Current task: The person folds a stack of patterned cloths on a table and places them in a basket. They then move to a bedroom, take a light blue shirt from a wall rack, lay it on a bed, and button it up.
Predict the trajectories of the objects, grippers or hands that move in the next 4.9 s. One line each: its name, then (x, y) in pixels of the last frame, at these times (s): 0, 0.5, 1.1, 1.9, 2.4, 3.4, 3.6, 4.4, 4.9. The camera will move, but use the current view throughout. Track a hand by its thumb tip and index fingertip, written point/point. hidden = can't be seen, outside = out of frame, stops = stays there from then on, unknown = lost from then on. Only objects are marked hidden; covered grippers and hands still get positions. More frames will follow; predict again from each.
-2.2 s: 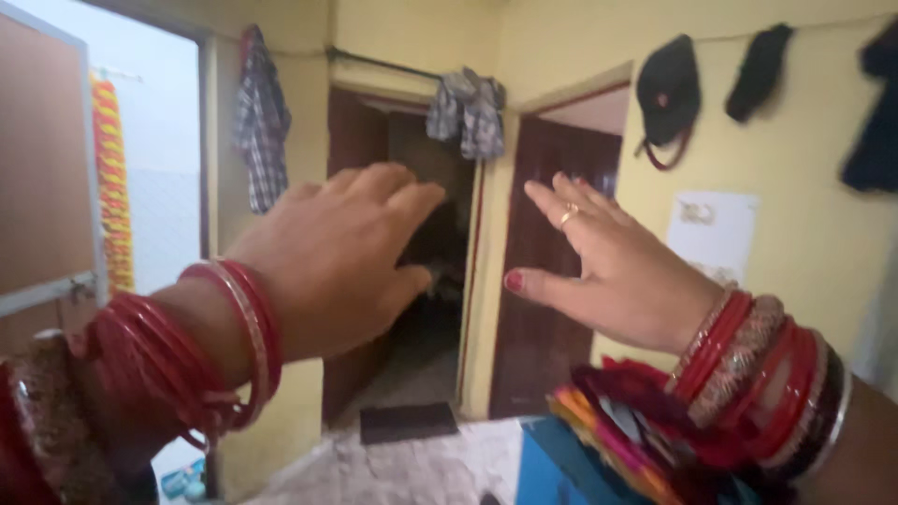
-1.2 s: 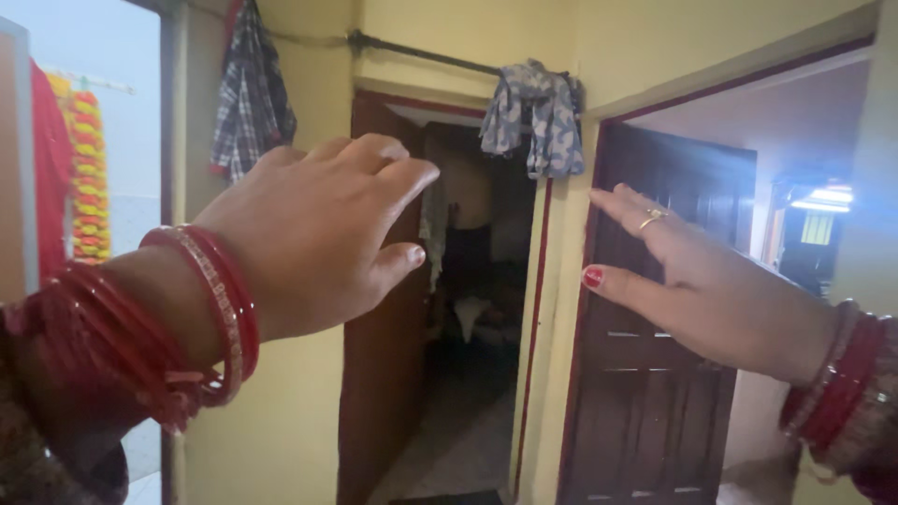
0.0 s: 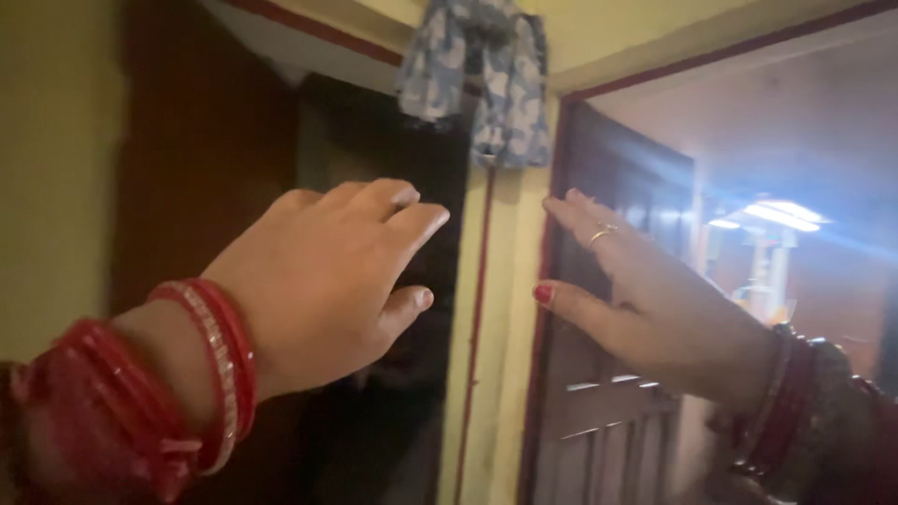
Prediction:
left hand: (423, 295)/(430, 212) (490, 262)/(493, 220) (589, 253)/(593, 221) (711, 277)/(719, 253) (797, 285)/(808, 260) outside outside outside outside
right hand: (551, 297)/(558, 203) (524, 267)/(533, 215) (610, 251)/(616, 212) (751, 270)/(765, 237) (818, 269)/(837, 235) outside outside outside outside

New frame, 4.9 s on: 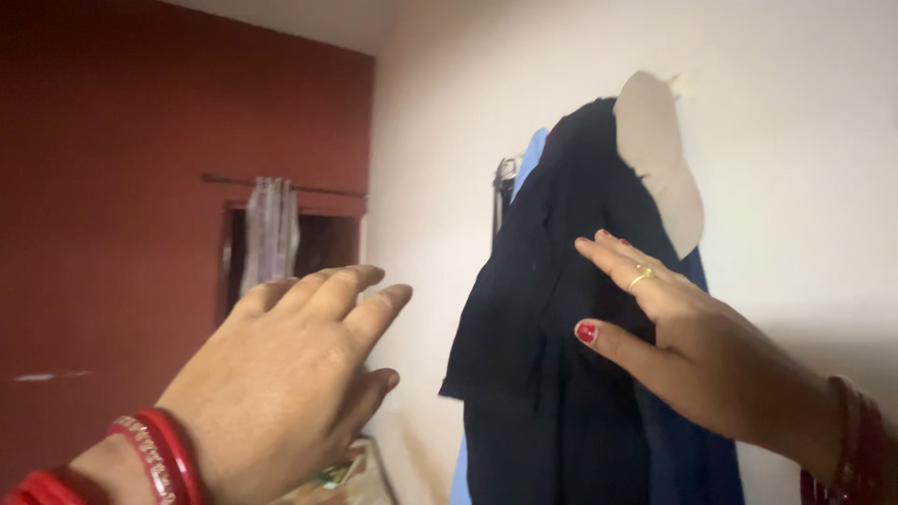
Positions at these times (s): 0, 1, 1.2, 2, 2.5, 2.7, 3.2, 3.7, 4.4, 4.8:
black shirt: (554, 295) (554, 295) (554, 295) (554, 295) (554, 295) (580, 240) (596, 219) (585, 205) (581, 183) (574, 179)
left hand: (387, 373)/(391, 287) (368, 277)/(365, 242) (395, 269)/(390, 235) (527, 258)/(512, 233) (553, 221)/(534, 196) (564, 176)/(533, 169) (573, 162)/(554, 172) (564, 164)/(554, 166) (529, 81)/(530, 87) (523, 90)/(523, 98)
right hand: (589, 332)/(589, 245) (576, 200)/(596, 136) (588, 211)/(603, 151) (701, 214)/(696, 165) (699, 216)/(695, 166) (695, 217)/(694, 168) (699, 216)/(696, 167) (709, 218)/(708, 169) stops

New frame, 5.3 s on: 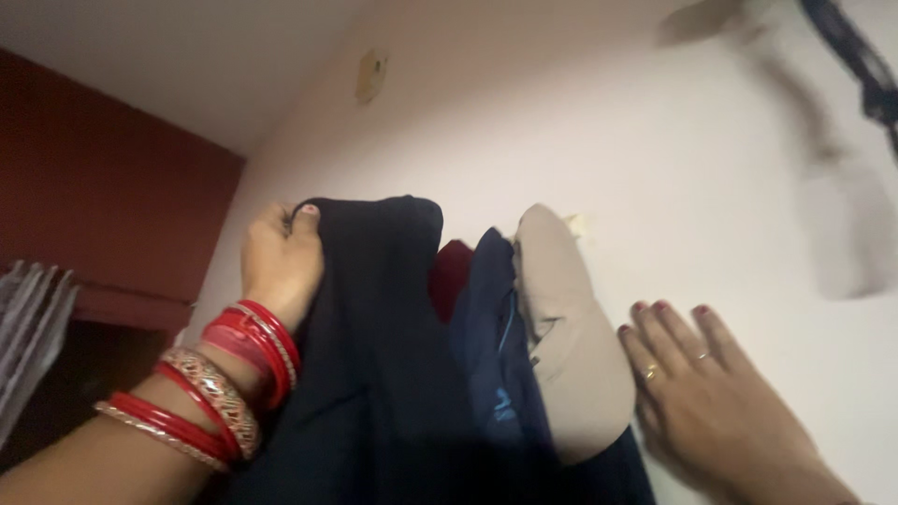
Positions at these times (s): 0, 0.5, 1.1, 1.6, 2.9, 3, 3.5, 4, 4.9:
black shirt: (365, 358) (230, 453) outside hidden hidden hidden hidden hidden hidden
left hand: (309, 207)/(309, 222) (209, 306)/(219, 324) outside (366, 452)/(353, 458) (434, 355)/(421, 355) (440, 334)/(418, 327) (447, 295)/(423, 294) (438, 253)/(428, 259) (442, 260)/(425, 266)

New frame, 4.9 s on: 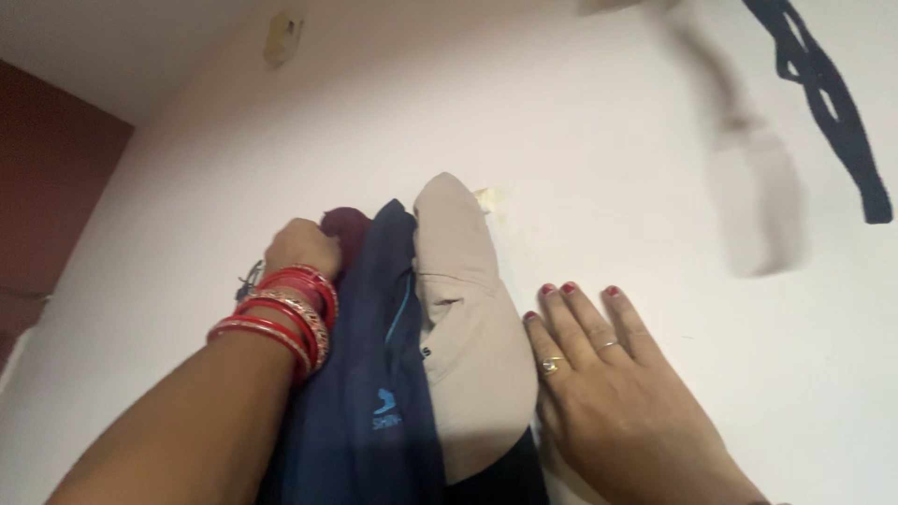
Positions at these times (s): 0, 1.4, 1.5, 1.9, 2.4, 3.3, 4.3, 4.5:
maroon garment: (345, 241) outside outside outside hidden hidden hidden hidden
light blue shirt: (233, 366) (233, 366) (233, 366) (233, 366) (233, 366) (285, 299) (191, 320) (129, 372)
left hand: (337, 237)/(317, 244) outside outside outside (154, 428)/(134, 451) (279, 329)/(240, 316) (152, 230)/(152, 254) (85, 253)/(88, 275)

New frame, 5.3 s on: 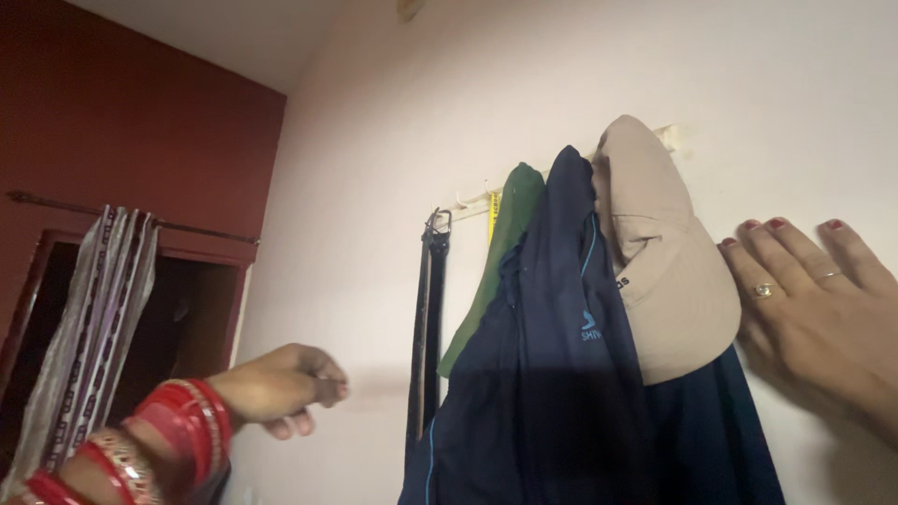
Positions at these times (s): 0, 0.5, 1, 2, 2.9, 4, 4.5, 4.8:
navy track jacket with logo: (550, 344) (559, 346) (585, 340) (588, 384) (577, 424) stops
left hand: (338, 392)/(334, 394) (517, 444)/(470, 402) (644, 497)/(572, 435) outside/(527, 487) outside unknown
right hand: (740, 319)/(737, 240) (742, 319)/(741, 241) (754, 307)/(743, 235) (757, 301)/(752, 223) outside outside unknown

